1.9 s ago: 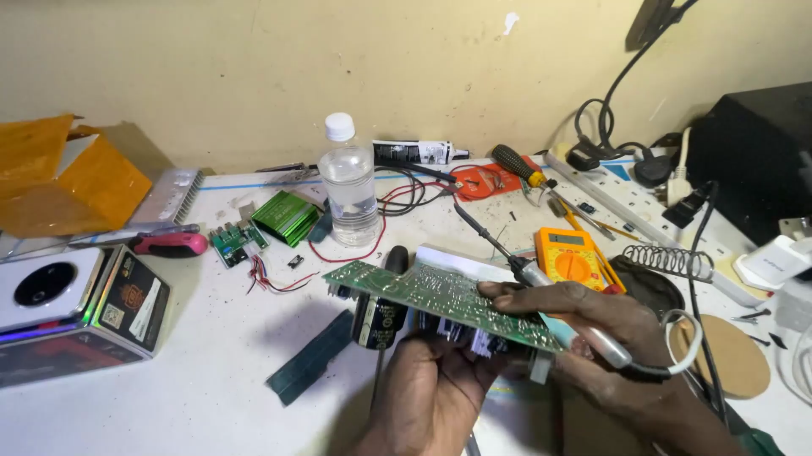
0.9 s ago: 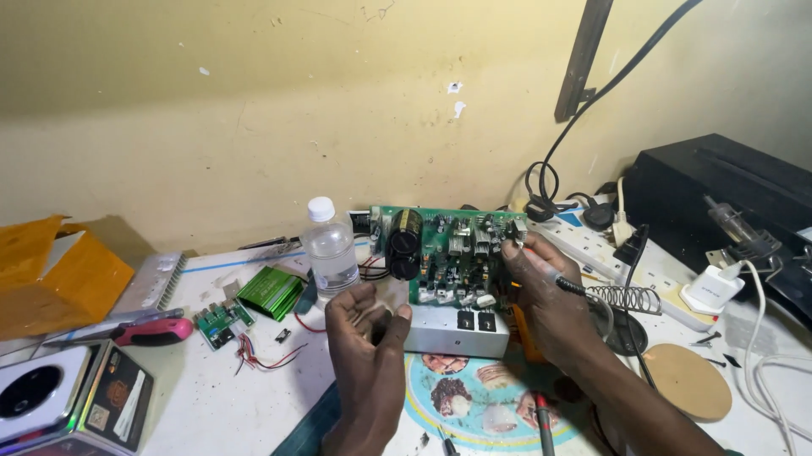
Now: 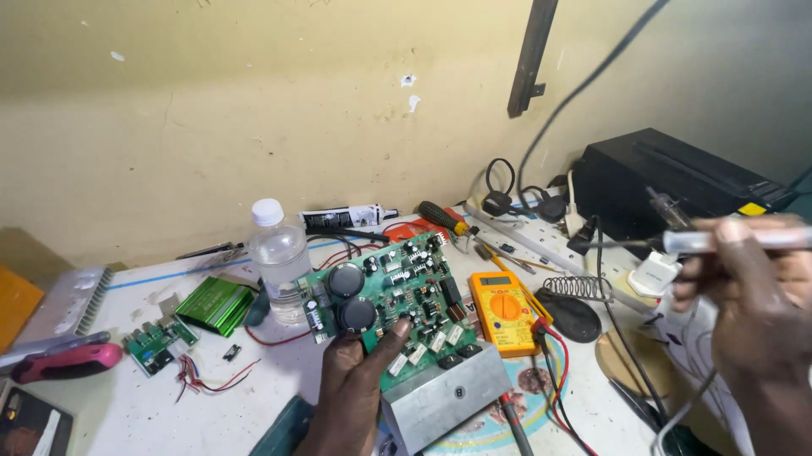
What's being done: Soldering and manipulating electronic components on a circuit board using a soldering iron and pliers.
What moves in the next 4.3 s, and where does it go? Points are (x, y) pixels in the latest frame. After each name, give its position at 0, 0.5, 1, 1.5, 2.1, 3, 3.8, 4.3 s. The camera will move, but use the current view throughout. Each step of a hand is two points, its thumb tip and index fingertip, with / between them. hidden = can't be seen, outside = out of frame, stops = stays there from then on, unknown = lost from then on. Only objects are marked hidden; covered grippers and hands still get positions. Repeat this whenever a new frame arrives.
green circuit board with metal heatsink: (409, 323) (413, 331) (419, 332) (392, 329) (409, 324) (409, 328) (408, 350) (405, 355)
soldering iron with translucent handle: (700, 241) (694, 276) (639, 276) stops
left hand: (400, 322)/(380, 289) (418, 342)/(395, 299) (415, 341)/(385, 313) (414, 346)/(404, 304) (383, 347)/(396, 344) (318, 355)/(405, 302) (336, 318)/(405, 335) (355, 356)/(404, 341)
right hand: (734, 222)/(697, 234) (692, 265)/(683, 274) (658, 284)/(654, 295) (448, 308)/(450, 303) (447, 309)/(449, 295) (448, 317)/(444, 317) (437, 326)/(432, 323) (439, 323)/(428, 321)

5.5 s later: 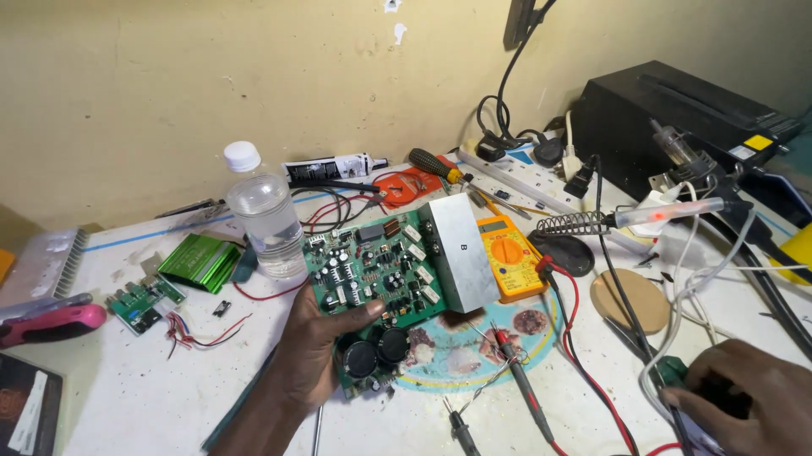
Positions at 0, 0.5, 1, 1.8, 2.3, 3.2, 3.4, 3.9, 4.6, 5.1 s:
green-handled needle-nose pliers: (667, 370) (685, 339) (711, 293) (476, 260) (478, 263) (482, 272) (483, 275) (487, 277) (498, 232) (482, 342)
left hand: (379, 306)/(342, 258) (381, 301)/(328, 262) (381, 299)/(319, 277) (398, 306)/(384, 262) (397, 306)/(378, 259) (400, 312)/(380, 265) (402, 315)/(385, 268) (396, 305)/(366, 256) (388, 291)/(332, 266) (394, 289)/(330, 279)

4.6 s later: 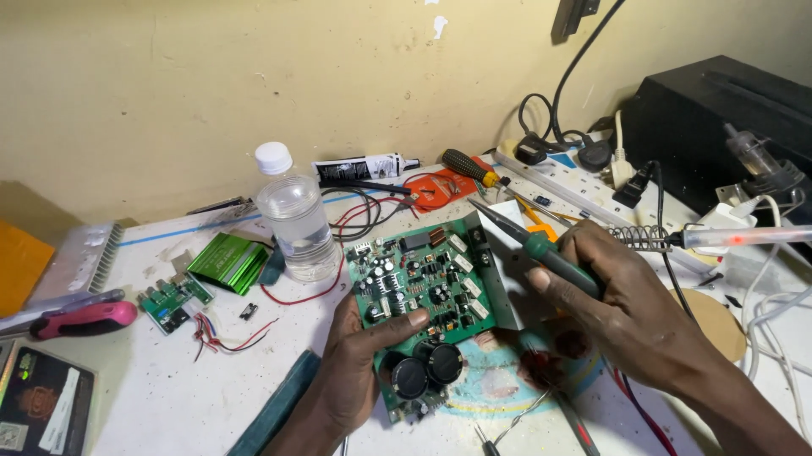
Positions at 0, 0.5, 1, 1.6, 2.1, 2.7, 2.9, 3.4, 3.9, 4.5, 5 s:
green circuit board with metal heatsink: (433, 291) (438, 287) (441, 295) (444, 291) (441, 296) (445, 286) (448, 286) (446, 290) (435, 288) (426, 292) (473, 306)
green-handled needle-nose pliers: (542, 248) (518, 368) (503, 402) (503, 402) (503, 402) (503, 402) (503, 402) (503, 402) (527, 405) (583, 275) (571, 301)
left hand: (417, 307)/(356, 273) (423, 306)/(354, 286) (445, 320)/(432, 284) (451, 327)/(435, 281) (449, 322)/(442, 282) (443, 319)/(426, 285) (446, 321)/(432, 279) (448, 324)/(436, 286) (420, 314)/(344, 269) (418, 308)/(373, 272) (455, 339)/(414, 342)
right hand: (538, 276)/(581, 293) (525, 388)/(553, 367) (480, 313)/(463, 299) (483, 315)/(452, 286) (485, 319)/(451, 288) (482, 316)/(454, 281) (480, 315)/(455, 281) (476, 317)/(456, 284) (542, 419)/(550, 383) (567, 321)/(595, 288) (590, 320)/(590, 310)

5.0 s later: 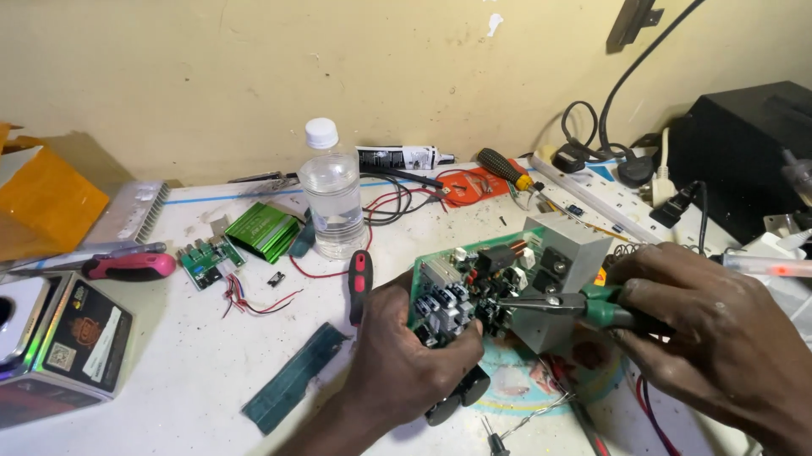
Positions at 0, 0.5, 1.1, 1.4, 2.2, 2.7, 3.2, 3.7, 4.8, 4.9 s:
green circuit board with metal heatsink: (497, 296) (504, 301) (505, 301) (502, 301) (502, 301) (505, 303) (505, 303) (484, 289) (461, 284) (465, 287)
green-handled needle-nose pliers: (596, 307) (591, 310) (585, 310) (586, 309) (585, 311) (586, 315) (587, 315) (574, 311) (519, 390) (519, 390)
left hand: (476, 327)/(435, 324) (484, 331)/(475, 317) (487, 330)/(477, 314) (487, 329)/(472, 318) (487, 328)/(470, 325) (484, 328)/(480, 258) (483, 326)/(466, 313) (468, 308)/(453, 281) (462, 298)/(426, 262) (464, 302)/(430, 269)
right hand: (613, 328)/(614, 319) (611, 327)/(604, 318) (603, 329)/(611, 321) (612, 328)/(607, 318) (607, 330)/(613, 324) (599, 335)/(617, 347) (583, 330)/(608, 349) (592, 329)/(591, 331) (500, 345)/(473, 296) (499, 342)/(476, 293)

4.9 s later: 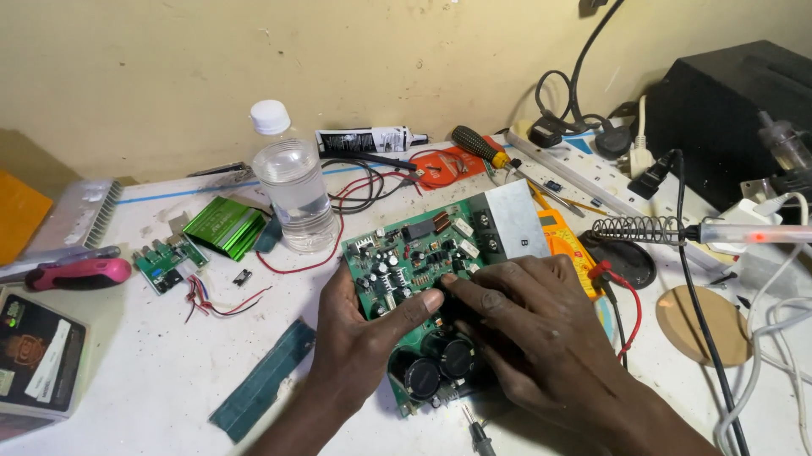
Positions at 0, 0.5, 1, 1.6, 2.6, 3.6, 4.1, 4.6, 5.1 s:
green circuit board with metal heatsink: (434, 274) (449, 266) (450, 254) (449, 254) (467, 263) (480, 260) (481, 259) (465, 263) (466, 263)
left hand: (432, 290)/(399, 257) (439, 282)/(399, 245) (442, 269)/(403, 225) (444, 271)/(418, 238) (469, 291)/(442, 237) (468, 311)/(457, 264) (474, 309)/(465, 259) (463, 296)/(435, 254) (465, 296)/(433, 258)
right hand: (470, 329)/(444, 280) (470, 321)/(452, 265) (471, 319)/(455, 252) (473, 340)/(455, 254) (482, 275)/(481, 258) (485, 274)/(489, 279) (482, 275)/(490, 278) (476, 292)/(473, 269) (478, 289)/(470, 262)

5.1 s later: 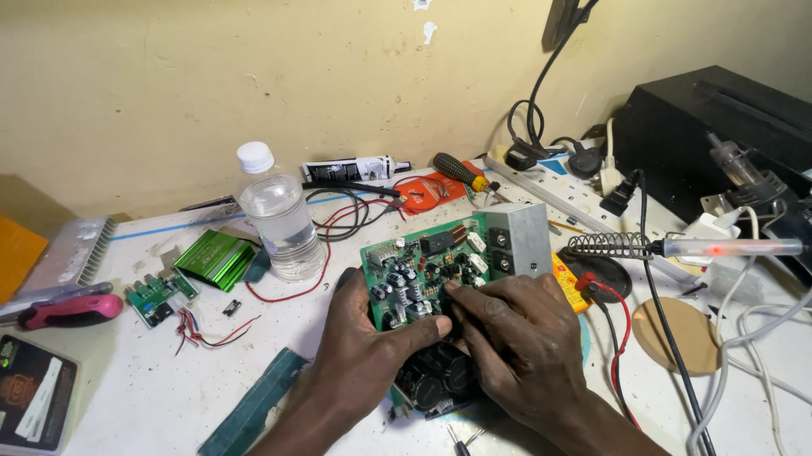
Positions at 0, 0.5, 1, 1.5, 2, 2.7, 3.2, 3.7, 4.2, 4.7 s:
green circuit board with metal heatsink: (444, 286) (444, 289) (446, 289) (457, 286) (457, 287) (433, 285) (436, 282) (435, 282) (433, 291) (435, 312)
left hand: (444, 318)/(415, 282) (446, 320)/(416, 279) (447, 317)/(418, 280) (458, 331)/(440, 288) (460, 334)/(433, 287) (436, 310)/(409, 264) (438, 314)/(416, 265) (422, 314)/(382, 269) (415, 313)/(371, 266) (398, 317)/(342, 274)
right hand: (456, 311)/(447, 285) (459, 307)/(448, 282) (461, 295)/(458, 282) (468, 297)/(471, 302) (467, 300)/(471, 307) (448, 314)/(436, 288) (447, 319)/(435, 283) (449, 336)/(438, 282) (483, 286)/(489, 238) (519, 264)/(533, 210)

